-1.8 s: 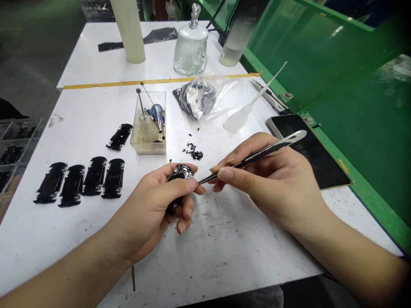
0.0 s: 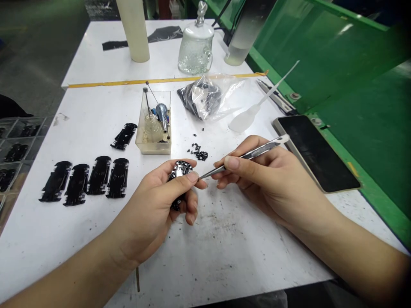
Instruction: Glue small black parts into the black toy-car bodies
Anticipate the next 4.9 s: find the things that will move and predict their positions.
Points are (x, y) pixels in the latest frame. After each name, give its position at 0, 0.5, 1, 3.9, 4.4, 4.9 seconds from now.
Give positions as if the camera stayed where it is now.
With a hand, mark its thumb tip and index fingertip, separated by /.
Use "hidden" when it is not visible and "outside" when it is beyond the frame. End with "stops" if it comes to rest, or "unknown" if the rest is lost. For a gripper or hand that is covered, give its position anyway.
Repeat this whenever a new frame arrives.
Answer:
metal tweezers: (244, 157) (254, 162) (292, 155) (260, 177) stops
thin metal rod with flat dark head: (148, 104) (148, 104) (148, 104) hidden (261, 157) (247, 93)
black toy-car body: (180, 183) (183, 188) (193, 204) (184, 200) (182, 200) (192, 204)
tiny black plastic part: (209, 169) (214, 174) (220, 180) hidden hidden hidden
left hand: (201, 170)/(200, 167) (209, 179)/(211, 173) (211, 192)/(222, 199) (199, 178)/(212, 194) (197, 173)/(213, 191) (204, 183)/(220, 204)
right hand: (223, 159)/(235, 160) (232, 171)/(243, 165) (258, 162)/(274, 162) unknown

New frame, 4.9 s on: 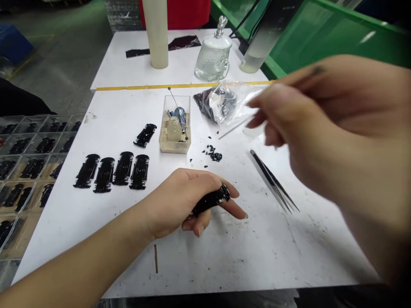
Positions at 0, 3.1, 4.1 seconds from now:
white long-nozzle glue bottle: (256, 127) (256, 127) (359, 143)
thin metal rod with flat dark head: (270, 104) (169, 112) (169, 112)
black toy-car body: (87, 171) (154, 164) (215, 201)
left hand: (221, 181)/(236, 200) (146, 145)/(156, 138) (237, 201)/(243, 207)
right hand: (257, 91)/(246, 119) (283, 115)/(312, 100) (325, 123)/(336, 165)

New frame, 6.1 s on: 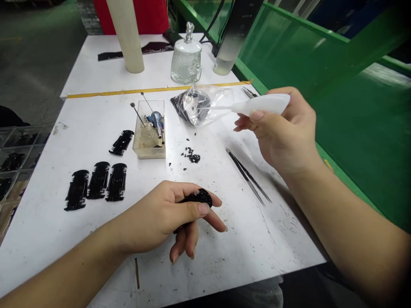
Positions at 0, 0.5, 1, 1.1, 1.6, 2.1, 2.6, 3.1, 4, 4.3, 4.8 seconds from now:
metal tweezers: (247, 175) (247, 175) (239, 167) (244, 146) (200, 143) (202, 142) (248, 149) (246, 156) (246, 155) (249, 155) (250, 158)
white long-nozzle glue bottle: (260, 106) (245, 116) (240, 118) stops
tiny black plastic part: (170, 164) (170, 164) (170, 164) (170, 164) (170, 164) (173, 162) (204, 186) (198, 190) hidden hidden hidden
left hand: (214, 205)/(219, 209) (214, 207)/(220, 209) (214, 207)/(221, 209) (213, 208)/(221, 210) (213, 207)/(221, 210) (214, 206)/(221, 210) (207, 200)/(221, 204) (206, 199)/(221, 208) (193, 182)/(220, 209) (196, 183)/(217, 206) (199, 185)/(216, 208)
right hand: (247, 113)/(266, 100) (232, 121)/(238, 113) (231, 180)/(247, 178) (229, 155)/(235, 152) (187, 152)/(192, 145) (188, 149)/(196, 143) (229, 163)/(234, 155) (228, 166)/(236, 164) (232, 168)/(236, 161) (232, 167)/(237, 162) (231, 170)/(239, 166)

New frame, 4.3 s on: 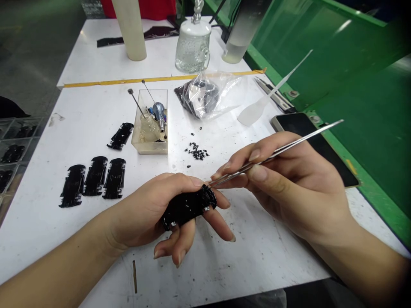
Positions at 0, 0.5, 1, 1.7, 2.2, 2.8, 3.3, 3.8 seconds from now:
metal tweezers: (275, 153) (275, 155) (288, 158) (256, 169) stops
thin metal rod with flat dark head: (138, 105) (138, 105) (138, 105) (133, 96) hidden (277, 155) (134, 32) (141, 93)
left hand: (202, 183)/(226, 211) (205, 185)/(225, 213) (204, 191)/(221, 217) (204, 184)/(219, 207) (199, 178)/(216, 198) (200, 177)/(219, 200) (204, 183)/(218, 207) (205, 187)/(220, 211)
right hand: (248, 167)/(255, 160) (246, 170)/(257, 166) (294, 156)/(302, 145) (123, 99)/(136, 115) unknown

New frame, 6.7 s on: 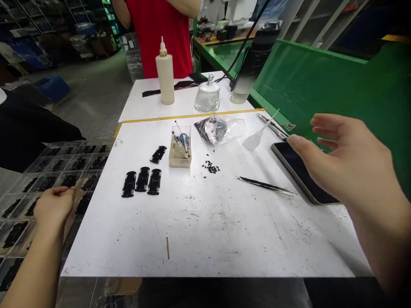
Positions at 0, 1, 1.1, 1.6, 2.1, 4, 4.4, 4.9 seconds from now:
metal tweezers: (266, 186) (266, 186) (266, 186) (266, 186) (266, 186) (266, 186) (266, 186) (259, 165)
white long-nozzle glue bottle: (254, 139) (275, 145) (274, 145) (287, 135) (273, 152) (301, 121) (257, 143) (255, 144)
black toy-car body: (129, 184) (197, 177) (210, 188) (205, 192) (209, 194) (208, 195) (210, 195) (214, 206)
left hand: (85, 183)/(79, 187) (200, 159)/(198, 159) (227, 182)/(218, 175) (221, 184)/(224, 187) (223, 191)/(230, 194) (222, 192)/(230, 197) (225, 192)/(230, 196) (228, 204)/(233, 208)
right hand: (286, 136)/(311, 116) (254, 154)/(272, 152) (255, 155)/(270, 156) (290, 125)/(290, 152) (260, 147)/(282, 170) (284, 126)/(281, 124) (247, 148)/(259, 146) (253, 173)/(261, 171)

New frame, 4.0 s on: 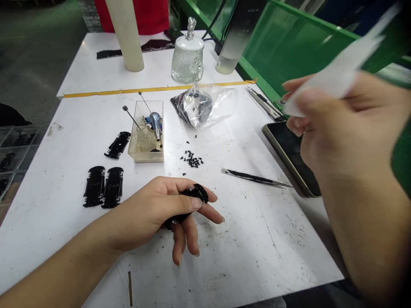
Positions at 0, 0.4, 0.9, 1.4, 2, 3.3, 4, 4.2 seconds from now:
metal tweezers: (256, 178) (256, 178) (252, 155) (252, 156) (298, 158) (286, 177) (280, 164) (259, 164)
white long-nozzle glue bottle: (328, 84) (248, 124) stops
black toy-car body: (185, 206) (186, 204) (198, 218) (198, 217) (195, 216) (187, 222) (185, 223) (187, 219)
tiny black plastic part: hidden hidden hidden hidden (215, 180) (207, 203) hidden hidden
left hand: (205, 201)/(216, 207) (208, 200)/(215, 204) (212, 218)/(219, 223) (215, 208)/(219, 215) (207, 203)/(224, 216) (205, 196)/(224, 225) (204, 198)/(220, 225) (203, 201)/(219, 225)
right hand: (298, 94)/(287, 94) (234, 131)/(248, 128) (244, 167)/(253, 161) (218, 160)/(224, 152) (245, 170)/(265, 158) (233, 201)/(252, 193) (272, 177)/(274, 169) (259, 172)/(263, 166)

